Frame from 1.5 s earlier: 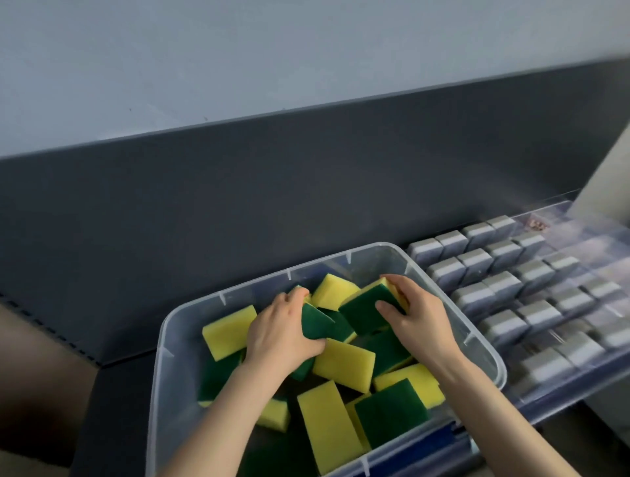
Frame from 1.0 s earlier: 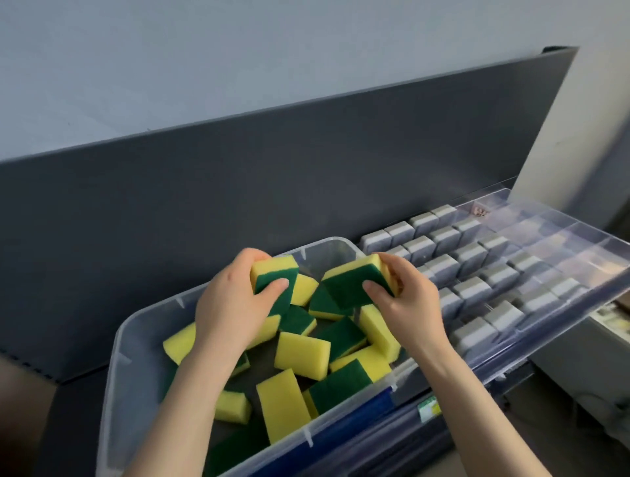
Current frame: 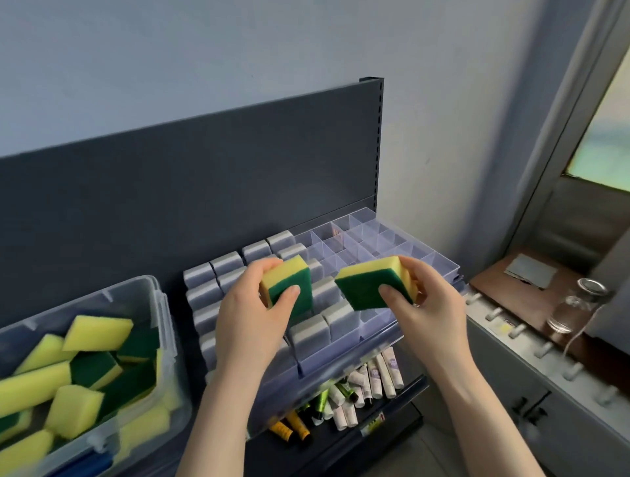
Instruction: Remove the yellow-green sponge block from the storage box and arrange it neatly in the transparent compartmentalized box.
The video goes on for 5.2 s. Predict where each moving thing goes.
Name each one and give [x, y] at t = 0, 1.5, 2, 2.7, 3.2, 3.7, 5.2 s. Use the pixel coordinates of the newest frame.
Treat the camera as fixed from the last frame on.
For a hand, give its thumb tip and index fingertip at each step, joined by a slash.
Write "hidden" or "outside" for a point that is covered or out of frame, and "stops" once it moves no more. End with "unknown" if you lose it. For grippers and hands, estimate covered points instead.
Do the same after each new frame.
yellow-green sponge: [287, 286] [308, 222] [310, 235] [312, 231] [305, 236] stops
yellow-green sponge: [374, 283] [332, 227] [323, 238] [325, 233] [330, 228] stops
left hand: [295, 286]/[285, 263] [308, 223]/[302, 214] [311, 237]/[306, 226] [318, 230]/[312, 215] [256, 250]/[242, 248] [106, 366]/[82, 362] outside
right hand: [383, 289]/[390, 257] [340, 217]/[337, 207] [332, 223]/[323, 226] [331, 225]/[322, 220] [302, 228]/[292, 223] [240, 271]/[220, 261] [13, 368]/[11, 355]

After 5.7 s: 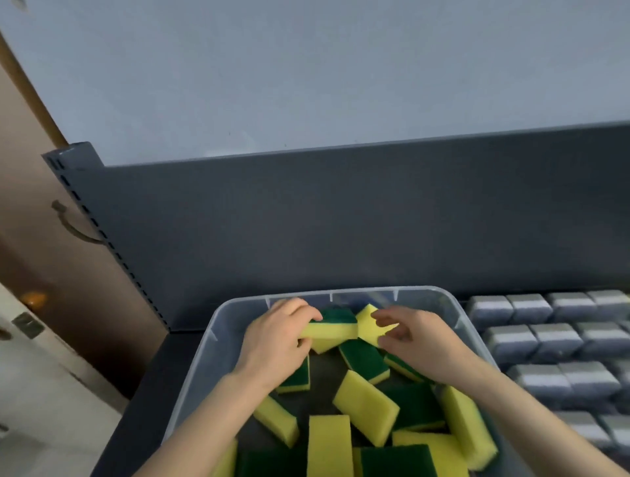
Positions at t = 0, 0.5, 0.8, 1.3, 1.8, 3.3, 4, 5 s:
yellow-green sponge: [330, 324] [358, 314] [357, 313] [344, 327] [358, 318] outside outside outside
yellow-green sponge: [283, 334] [288, 330] [290, 364] [302, 346] [289, 334] outside outside outside
left hand: [308, 335]/[321, 316] [304, 324]/[295, 303] [282, 325]/[289, 315] [306, 364]/[304, 320] [306, 316]/[291, 288] outside outside outside
right hand: [376, 336]/[369, 310] [366, 317]/[371, 305] [368, 314]/[378, 292] [349, 329]/[354, 290] [363, 322]/[371, 287] outside outside outside

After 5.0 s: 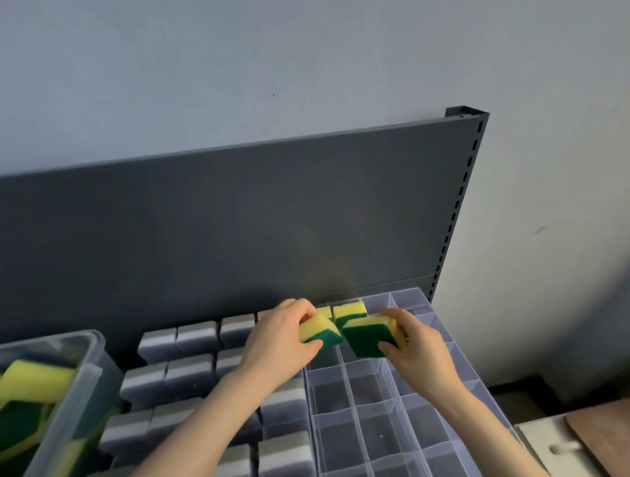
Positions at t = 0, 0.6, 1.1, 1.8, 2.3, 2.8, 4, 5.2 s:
yellow-green sponge: [373, 336] [362, 339] [356, 348] stops
yellow-green sponge: [321, 331] [324, 344] [326, 353] stops
left hand: [323, 339]/[319, 317] [322, 343]/[325, 323] [328, 361]/[330, 332] [339, 366]/[338, 330] [254, 360]/[246, 335] outside outside outside
right hand: [382, 342]/[380, 311] [383, 328]/[358, 325] [371, 339]/[354, 339] [364, 350]/[345, 340] [319, 345]/[302, 321] [166, 429]/[162, 404] outside outside

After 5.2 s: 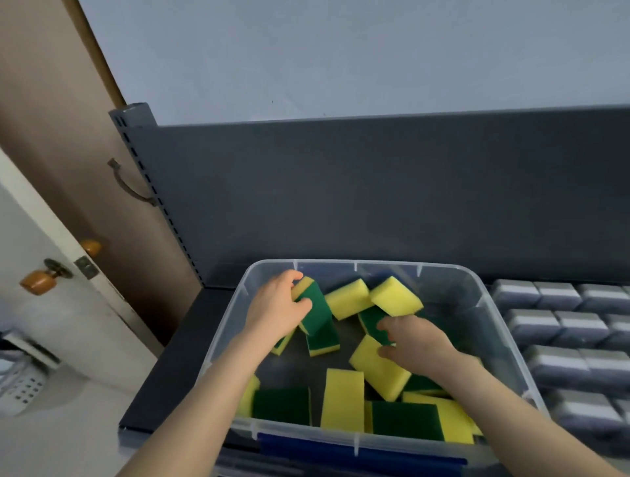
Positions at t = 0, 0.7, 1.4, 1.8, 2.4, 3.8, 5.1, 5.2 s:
yellow-green sponge: [311, 305] [318, 302] [318, 298] [320, 302] [328, 307] outside outside outside
yellow-green sponge: [380, 367] [370, 347] [387, 362] [396, 380] [388, 347] outside outside outside
left hand: [305, 294]/[300, 271] [318, 293]/[313, 271] [317, 290]/[315, 269] [320, 294]/[319, 273] [330, 298]/[330, 276] outside outside outside
right hand: [376, 347]/[377, 327] [376, 352]/[379, 321] [386, 367]/[382, 343] [408, 387]/[394, 355] [396, 363]/[395, 342] outside outside outside

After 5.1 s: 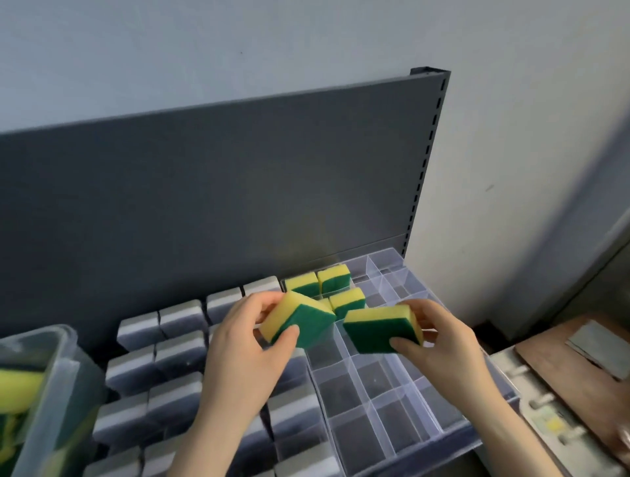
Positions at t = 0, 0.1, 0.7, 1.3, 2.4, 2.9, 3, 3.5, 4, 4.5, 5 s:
yellow-green sponge: [297, 320] [299, 319] [319, 326] [331, 343] [334, 346] [328, 350] stops
yellow-green sponge: [382, 329] [376, 325] [373, 322] [365, 329] [361, 335] [370, 329] stops
left hand: [292, 330]/[289, 304] [293, 330]/[288, 303] [321, 335]/[316, 309] [335, 344]/[338, 315] [346, 348]/[343, 306] [248, 369]/[230, 342] [195, 407]/[171, 379] outside outside outside outside
right hand: [390, 343]/[396, 309] [387, 337]/[391, 302] [391, 327]/[389, 296] [376, 320]/[355, 302] [368, 338]/[346, 313] [327, 336]/[301, 305] [306, 349]/[277, 317] outside outside outside outside

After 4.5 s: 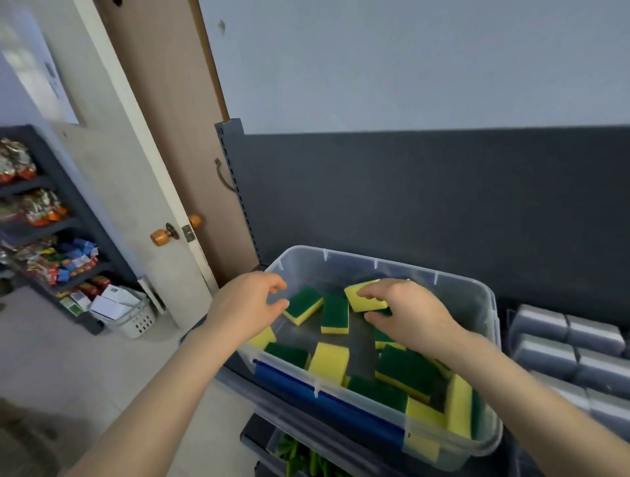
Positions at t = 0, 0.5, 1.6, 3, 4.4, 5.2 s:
yellow-green sponge: [303, 305] [303, 305] [304, 323] [382, 286] outside outside
yellow-green sponge: [335, 313] [335, 313] [342, 337] [451, 343] hidden outside
left hand: [287, 296]/[287, 278] [298, 289]/[307, 281] [314, 322]/[324, 301] [393, 288]/[405, 267] outside outside
right hand: [365, 307]/[354, 282] [335, 318]/[327, 305] [348, 341]/[344, 315] [452, 342]/[480, 308] unknown

